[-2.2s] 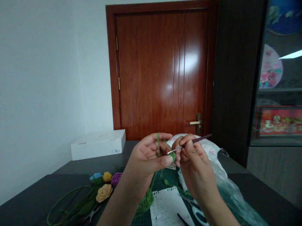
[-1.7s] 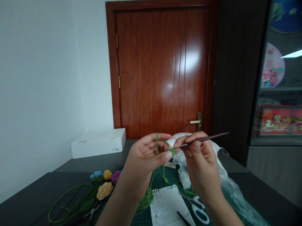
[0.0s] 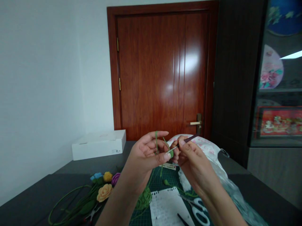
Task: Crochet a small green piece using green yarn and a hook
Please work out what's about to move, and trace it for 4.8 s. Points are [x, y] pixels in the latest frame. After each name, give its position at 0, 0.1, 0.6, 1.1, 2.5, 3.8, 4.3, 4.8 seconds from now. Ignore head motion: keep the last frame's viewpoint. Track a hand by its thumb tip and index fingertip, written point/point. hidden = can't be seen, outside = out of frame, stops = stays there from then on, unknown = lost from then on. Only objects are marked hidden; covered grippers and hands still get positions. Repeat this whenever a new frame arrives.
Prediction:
crochet hook with dark red handle: [184, 143] [188, 146] [205, 148] [202, 144] [199, 144] [189, 190] [184, 142] [209, 154]
small green crochet piece: [171, 153] [170, 152] [174, 157] [171, 158] [172, 156] [168, 148] [172, 155] [175, 162]
left hand: [173, 155]/[167, 134] [173, 153]/[166, 133] [176, 160]/[176, 137] [174, 160]/[174, 139] [176, 161]/[172, 141] [170, 148]/[165, 135] [174, 158]/[164, 153] [177, 165]/[162, 154]
right hand: [180, 138]/[179, 152] [176, 142]/[179, 150] [194, 148]/[189, 149] [193, 144]/[189, 148] [185, 145]/[181, 147] [170, 156]/[168, 157] [179, 139]/[178, 150] [194, 153]/[191, 154]

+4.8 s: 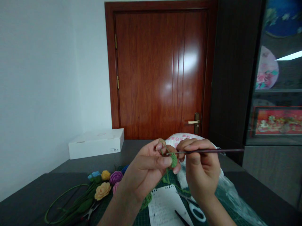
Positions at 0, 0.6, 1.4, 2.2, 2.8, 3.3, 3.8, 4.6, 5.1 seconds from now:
crochet hook with dark red handle: [207, 151] [196, 141] [213, 161] [211, 168] [187, 139] [190, 140] [215, 151] [216, 166] [218, 150]
small green crochet piece: [173, 159] [171, 154] [168, 152] [169, 149] [170, 155] [169, 154] [168, 152] [172, 151] [172, 154]
left hand: [175, 162]/[161, 152] [176, 157]/[167, 148] [171, 153]/[167, 134] [171, 150]/[163, 129] [171, 157]/[170, 136] [171, 156]/[169, 135] [170, 153]/[166, 131] [174, 153]/[166, 130] [174, 153]/[166, 131]
right hand: [192, 150]/[189, 152] [184, 142]/[180, 145] [183, 154]/[178, 156] [183, 153]/[178, 152] [183, 136]/[183, 150] [186, 135]/[185, 147] [184, 148]/[186, 151] [192, 155]/[193, 154] [198, 149]/[195, 149]

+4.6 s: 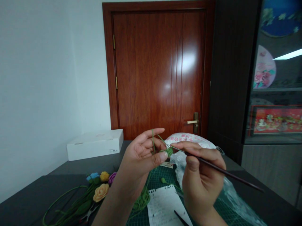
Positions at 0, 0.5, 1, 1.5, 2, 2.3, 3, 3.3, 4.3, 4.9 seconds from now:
crochet hook with dark red handle: [212, 166] [214, 150] [212, 191] [190, 188] [191, 139] [186, 144] [192, 144] [187, 141] [204, 188] [189, 180]
small green crochet piece: [169, 151] [169, 154] [166, 153] [171, 151] [167, 153] [167, 152] [168, 161] [168, 155] [167, 153] [164, 147]
left hand: [171, 153]/[164, 131] [170, 153]/[163, 131] [169, 154]/[162, 131] [171, 151]/[160, 129] [168, 154]/[162, 130] [169, 154]/[163, 130] [169, 161]/[171, 138] [171, 156]/[166, 132] [170, 153]/[166, 136] [166, 149]/[160, 132]
right hand: [189, 156]/[189, 154] [194, 149]/[191, 149] [178, 162]/[174, 166] [173, 156]/[171, 161] [185, 137]/[182, 149] [175, 143]/[178, 150] [192, 143]/[187, 147] [181, 143]/[176, 148] [174, 159]/[169, 163] [173, 154]/[168, 155]

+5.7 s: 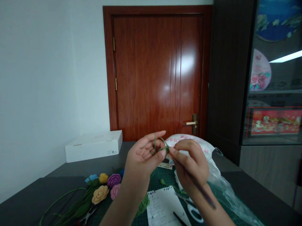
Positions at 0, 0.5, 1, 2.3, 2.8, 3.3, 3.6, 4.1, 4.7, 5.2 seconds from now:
crochet hook with dark red handle: [190, 175] [189, 144] [189, 141] [198, 140] [206, 181] [184, 180] [205, 156] [189, 150] [189, 142] [194, 141]
small green crochet piece: [166, 151] [167, 161] [169, 152] [167, 150] [168, 151] [166, 148] [165, 148] [165, 146] [168, 155] [167, 151]
left hand: [170, 151]/[163, 133] [169, 160]/[170, 148] [169, 151]/[169, 144] [170, 153]/[165, 140] [170, 153]/[166, 139] [168, 149]/[161, 135] [167, 150]/[163, 134] [168, 150]/[162, 134] [170, 157]/[173, 143] [171, 153]/[168, 142]
right hand: [172, 152]/[172, 155] [189, 139]/[184, 147] [180, 141]/[177, 144] [190, 140]/[187, 143] [178, 156]/[172, 157] [169, 157]/[165, 162] [181, 149]/[177, 150] [171, 146]/[177, 150] [188, 139]/[184, 148] [184, 142]/[181, 145]

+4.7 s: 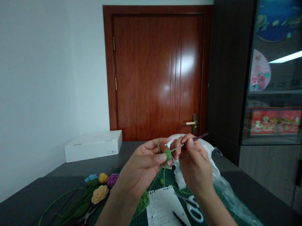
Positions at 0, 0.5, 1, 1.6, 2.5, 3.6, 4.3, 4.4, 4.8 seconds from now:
crochet hook with dark red handle: [189, 142] [194, 141] [205, 145] [210, 171] [194, 180] [192, 193] [183, 143] [186, 143] [185, 139]
small green crochet piece: [168, 155] [167, 151] [167, 151] [167, 148] [166, 148] [167, 155] [167, 155] [167, 154] [175, 150]
left hand: [170, 156]/[172, 143] [171, 153]/[168, 142] [171, 153]/[167, 144] [167, 150]/[166, 140] [166, 149]/[164, 137] [172, 160]/[156, 157] [169, 159]/[157, 158] [171, 158]/[157, 157] [166, 166]/[153, 165]
right hand: [188, 139]/[183, 148] [184, 142]/[181, 145] [189, 146]/[186, 148] [181, 158]/[177, 156] [172, 154]/[170, 155] [171, 156]/[168, 160] [176, 143]/[172, 149] [174, 145]/[171, 148] [183, 137]/[180, 142]

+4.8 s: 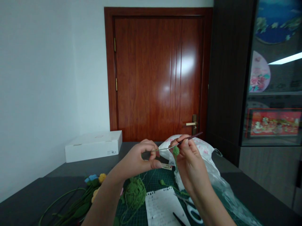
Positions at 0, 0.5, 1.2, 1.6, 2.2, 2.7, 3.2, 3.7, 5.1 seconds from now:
crochet hook with dark red handle: [185, 140] [188, 143] [199, 141] [207, 146] [215, 187] [192, 168] [193, 185] [184, 141] [190, 146]
small green crochet piece: [176, 151] [170, 153] [167, 153] [167, 153] [166, 153] [165, 153] [166, 148] [165, 152] [170, 154]
left hand: [167, 166]/[153, 165] [174, 155]/[165, 133] [172, 155]/[166, 142] [171, 155]/[167, 142] [168, 155]/[167, 141] [170, 155]/[161, 137] [167, 149]/[159, 131] [168, 154]/[163, 137] [172, 155]/[166, 136]
right hand: [184, 138]/[180, 142] [181, 142]/[178, 145] [190, 141]/[187, 144] [189, 146]/[186, 148] [176, 163]/[172, 163] [171, 157]/[175, 161] [172, 157]/[171, 156] [179, 137]/[179, 148] [182, 147]/[179, 150]

